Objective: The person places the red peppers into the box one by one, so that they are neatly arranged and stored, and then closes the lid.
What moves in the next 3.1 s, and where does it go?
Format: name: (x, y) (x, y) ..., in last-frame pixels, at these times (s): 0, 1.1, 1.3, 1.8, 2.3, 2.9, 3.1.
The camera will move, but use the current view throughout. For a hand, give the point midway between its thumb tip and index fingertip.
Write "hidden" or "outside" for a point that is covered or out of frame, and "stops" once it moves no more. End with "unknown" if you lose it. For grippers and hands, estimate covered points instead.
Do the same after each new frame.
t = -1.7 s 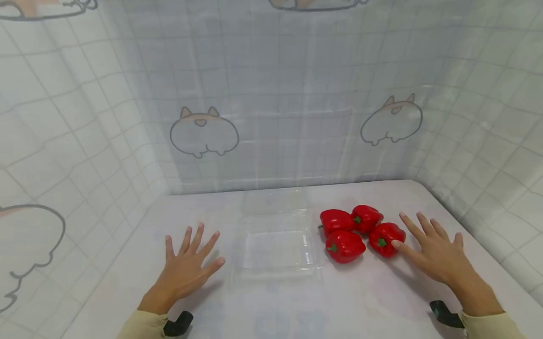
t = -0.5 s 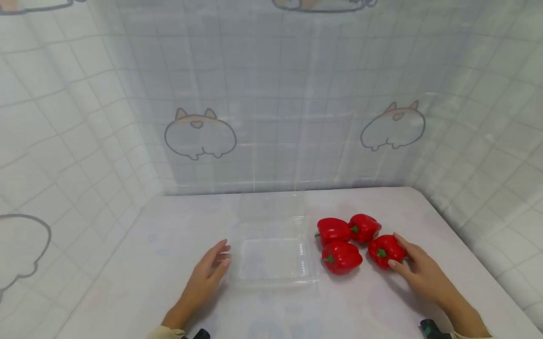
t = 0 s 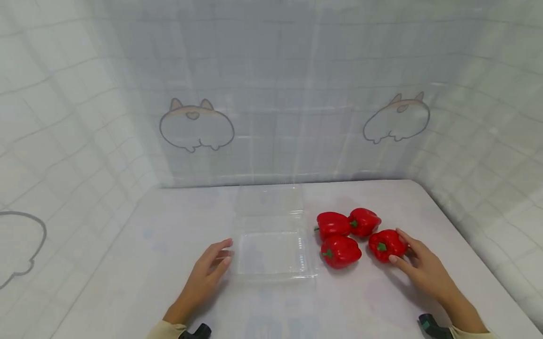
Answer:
red bell pepper: (388, 245) (383, 228) (372, 218) (358, 209) (345, 210) (331, 211) (329, 212)
right hand: (388, 247) (385, 227) (377, 218) (361, 205) (347, 207) (331, 210) (327, 212)

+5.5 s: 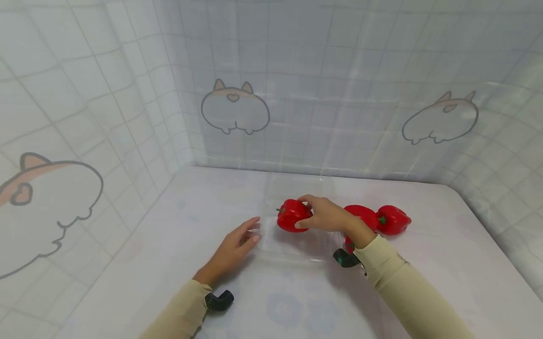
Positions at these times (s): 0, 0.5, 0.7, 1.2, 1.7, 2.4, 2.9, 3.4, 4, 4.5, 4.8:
red bell pepper: (294, 216) (289, 220) (288, 220) (287, 219) (285, 218) stops
right hand: (290, 216) (284, 221) (283, 220) (283, 219) (282, 219) (280, 222) (279, 222) (279, 222) (292, 213) (313, 211) (327, 214)

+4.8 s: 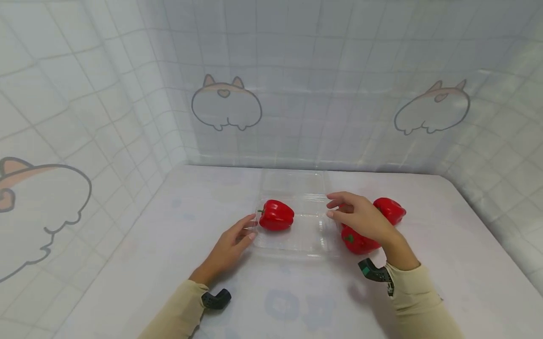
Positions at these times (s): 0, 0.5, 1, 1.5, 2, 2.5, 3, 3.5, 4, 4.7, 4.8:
red bell pepper: (361, 238) (361, 238) (361, 238) (361, 238) (361, 242) (364, 244) (366, 246) (367, 251) (368, 246) (370, 228) (368, 226)
right hand: (321, 208) (357, 207) (368, 217) (368, 228) (368, 233) (370, 238) (369, 242) (363, 243) (364, 239) (366, 221) (364, 221)

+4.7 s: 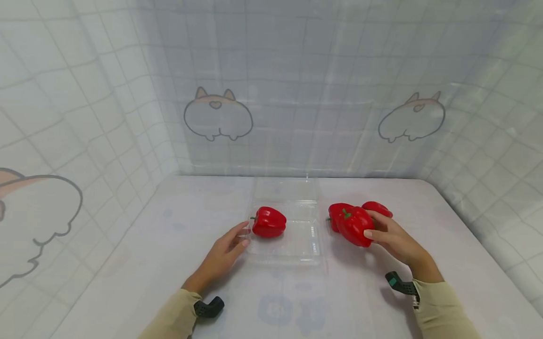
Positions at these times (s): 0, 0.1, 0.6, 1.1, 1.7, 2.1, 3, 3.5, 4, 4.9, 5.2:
red bell pepper: (356, 226) (354, 224) (350, 218) (345, 216) (337, 213) (333, 212) (318, 206) (311, 209) (309, 211) (306, 215) (306, 216)
right hand: (355, 225) (353, 225) (348, 218) (344, 217) (334, 213) (329, 210) (313, 204) (304, 208) (301, 210) (297, 214) (297, 215)

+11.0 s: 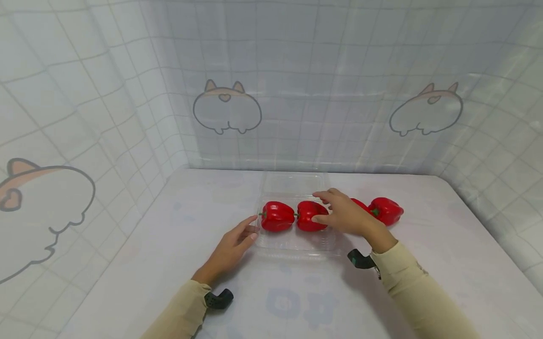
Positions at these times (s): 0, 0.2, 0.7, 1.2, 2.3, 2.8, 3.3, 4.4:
red bell pepper: (358, 210) (358, 210) (358, 210) (358, 210) (354, 214) (353, 213) (355, 208) (351, 200)
right hand: (306, 210) (314, 203) (343, 195) (351, 203) (348, 216) (348, 218) (353, 209) (352, 195)

